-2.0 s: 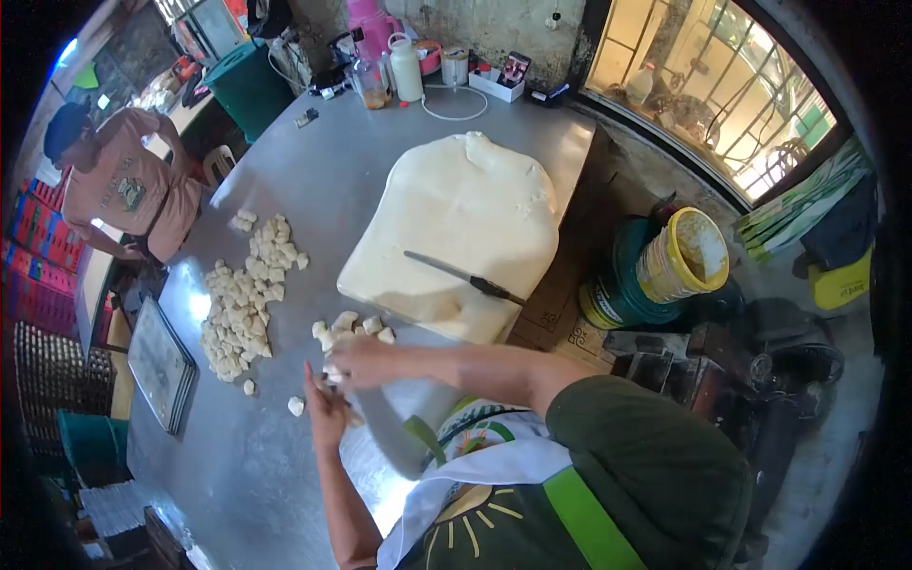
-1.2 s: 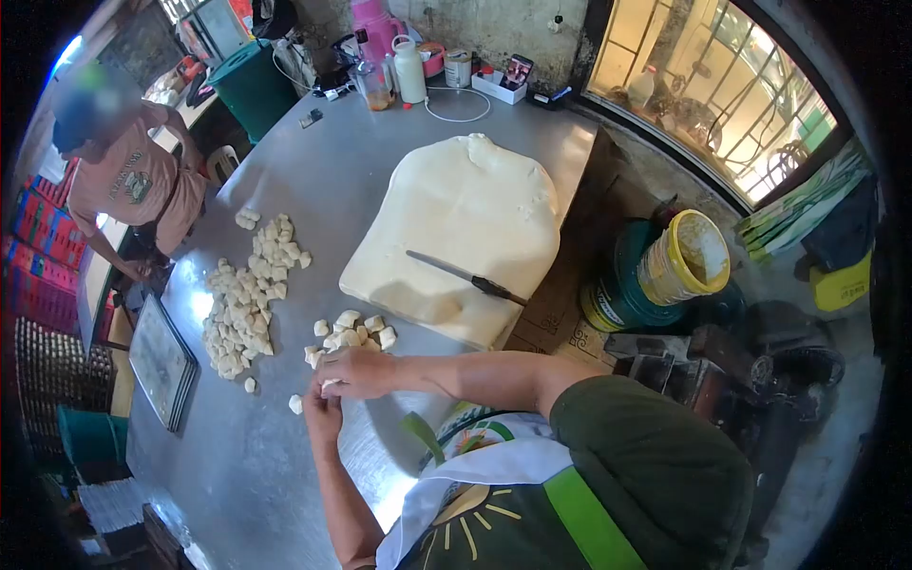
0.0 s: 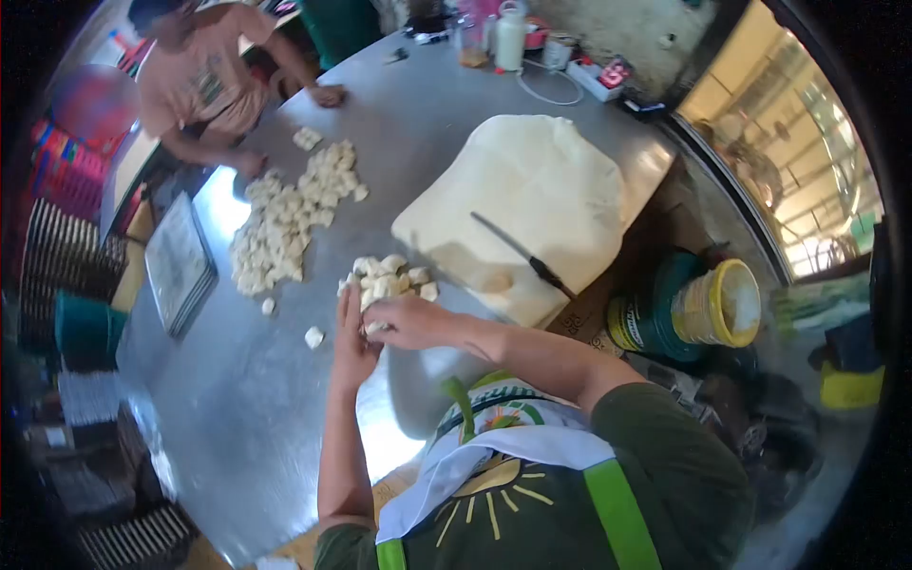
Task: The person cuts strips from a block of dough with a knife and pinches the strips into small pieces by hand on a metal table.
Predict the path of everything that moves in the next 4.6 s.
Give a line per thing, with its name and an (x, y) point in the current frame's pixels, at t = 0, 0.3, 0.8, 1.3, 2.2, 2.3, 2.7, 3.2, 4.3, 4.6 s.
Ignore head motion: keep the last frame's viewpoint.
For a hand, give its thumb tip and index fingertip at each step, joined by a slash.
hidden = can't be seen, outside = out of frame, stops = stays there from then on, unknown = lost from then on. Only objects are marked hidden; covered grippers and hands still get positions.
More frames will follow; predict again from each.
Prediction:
black-handled knife: (526, 255) (526, 255) (526, 255) (526, 255) (540, 272) (549, 292) (509, 291) (437, 251) (545, 322) (570, 339)
short strip of dough: (345, 336) (309, 334) hidden hidden hidden hidden hidden hidden hidden hidden
bunch of small dough pieces: (388, 281) (388, 281) (385, 290) (281, 204) hidden hidden hidden hidden hidden hidden
left hand: (364, 325)/(357, 296) (412, 341)/(409, 333) (378, 316)/(358, 284) (304, 263)/(282, 241) (472, 340)/(462, 331) (460, 328)/(451, 318) (402, 233)/(391, 232) (388, 233)/(379, 231) (450, 360)/(445, 353) (495, 346)/(486, 330)
right hand: (368, 345)/(363, 318) (395, 314)/(404, 294) (403, 316)/(394, 266) (333, 271)/(323, 247) (565, 286)/(565, 282) (572, 306)/(572, 302) (530, 313)/(522, 289) (457, 266)/(449, 246) (466, 257)/(452, 236) (600, 367)/(585, 339)

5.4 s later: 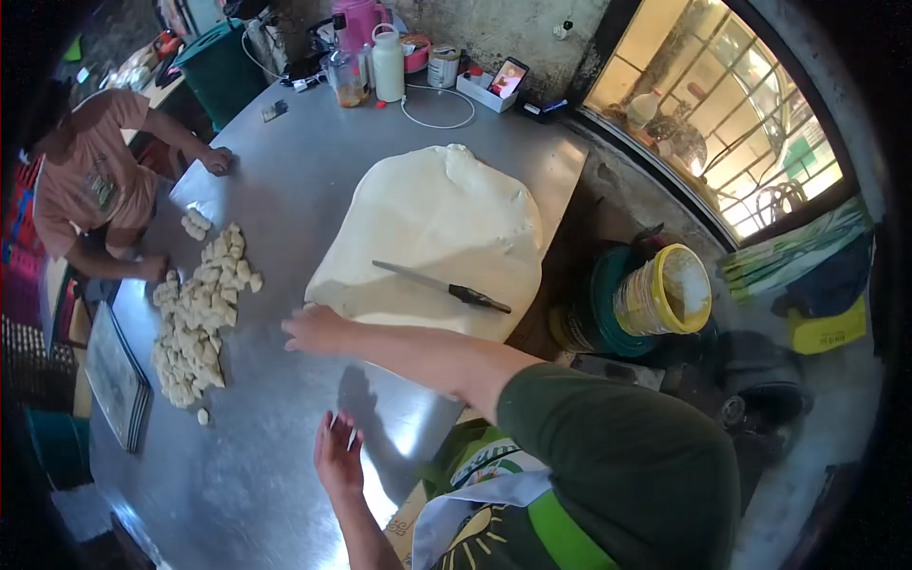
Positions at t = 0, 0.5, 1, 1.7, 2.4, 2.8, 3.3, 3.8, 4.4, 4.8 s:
long strip of dough: (356, 351) (346, 398) (473, 380) (304, 500) (339, 490) (325, 486) (311, 487) (322, 480) (314, 483) (315, 488)
left hand: (324, 428)/(329, 414) (372, 413)/(362, 400) (418, 428)/(404, 408) (365, 476)/(350, 459) (341, 463)/(332, 444) (383, 469)/(372, 452) (337, 448)/(338, 436) (322, 443)/(307, 421) (322, 441)/(312, 424) (315, 457)/(309, 441)
right hand: (299, 349)/(299, 338) (341, 402)/(331, 393) (558, 357)/(581, 325) (306, 543)/(309, 523) (351, 477)/(339, 467) (354, 418)/(354, 399) (318, 450)/(317, 428) (323, 469)/(312, 443) (314, 464)/(312, 448) (325, 456)/(320, 432)

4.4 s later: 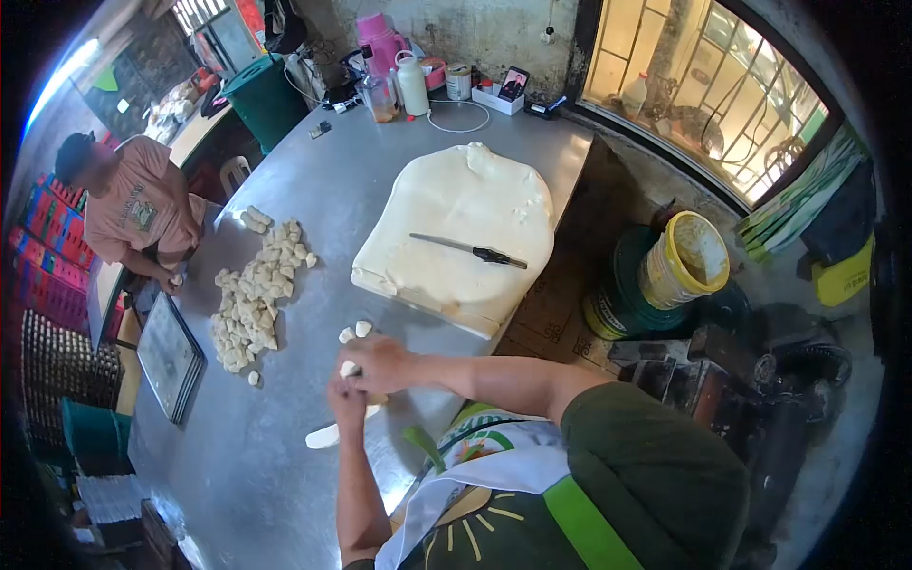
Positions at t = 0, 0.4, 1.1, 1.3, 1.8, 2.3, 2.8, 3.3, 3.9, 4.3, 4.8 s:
long strip of dough: (349, 422) (349, 424) (344, 425) (343, 428) (336, 429) (333, 428) (330, 428) (329, 424) (329, 427) (326, 424) (365, 421)
left hand: (360, 378)/(353, 364) (352, 382)/(349, 365) (350, 385)/(343, 373) (367, 396)/(364, 383) (348, 386)/(339, 367) (351, 392)/(339, 378) (338, 388)/(332, 376) (349, 411)/(339, 389) (350, 409)/(350, 391) (338, 407)/(330, 389) (353, 398)/(345, 379)
right hand: (350, 380)/(350, 369) (361, 385)/(360, 364) (356, 409)/(350, 397) (347, 381)/(349, 367) (343, 400)/(338, 382) (349, 409)/(342, 394) (345, 386)/(339, 370) (345, 367)/(349, 356) (349, 379)/(344, 362) (338, 409)/(332, 395) (351, 391)/(345, 371)

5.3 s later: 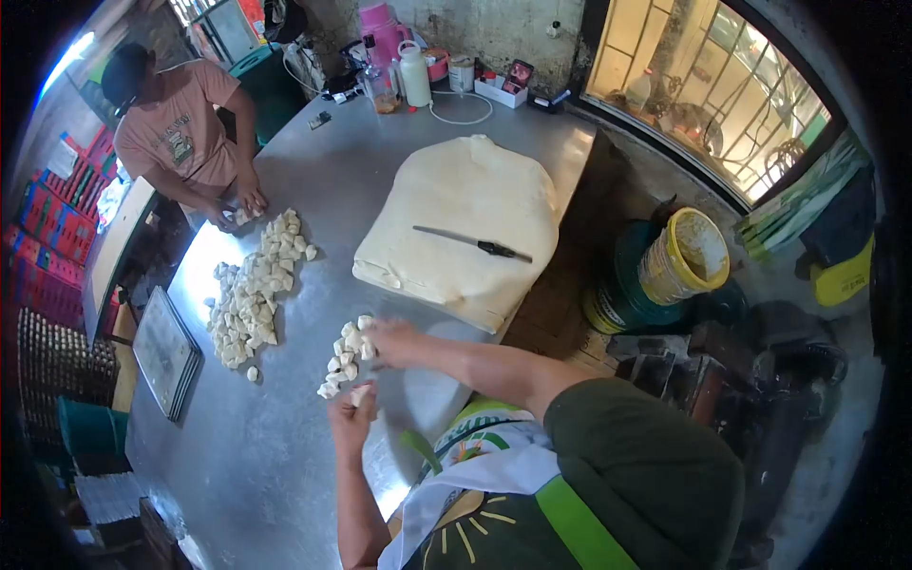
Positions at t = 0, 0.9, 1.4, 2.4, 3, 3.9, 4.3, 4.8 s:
long strip of dough: (359, 398) (337, 389) (366, 411) (379, 385) (417, 376) (351, 367) (349, 373) hidden
bunch of small dough pieces: (348, 355) (348, 355) (348, 355) (348, 355) (348, 355) (348, 355) (348, 355) (313, 333)
left hand: (366, 398)/(364, 381) (343, 385)/(333, 368) (346, 386)/(340, 373) (380, 386)/(375, 368) (415, 377)/(413, 358) (352, 363)/(344, 346) (366, 381)/(356, 368) (314, 352)/(297, 332)
right hand: (370, 369)/(368, 345) (345, 407)/(331, 386) (351, 385)/(346, 369) (369, 353)/(364, 339) (397, 349)/(400, 338) (358, 383)/(352, 367) (363, 344)/(361, 322) (319, 341)/(301, 308)

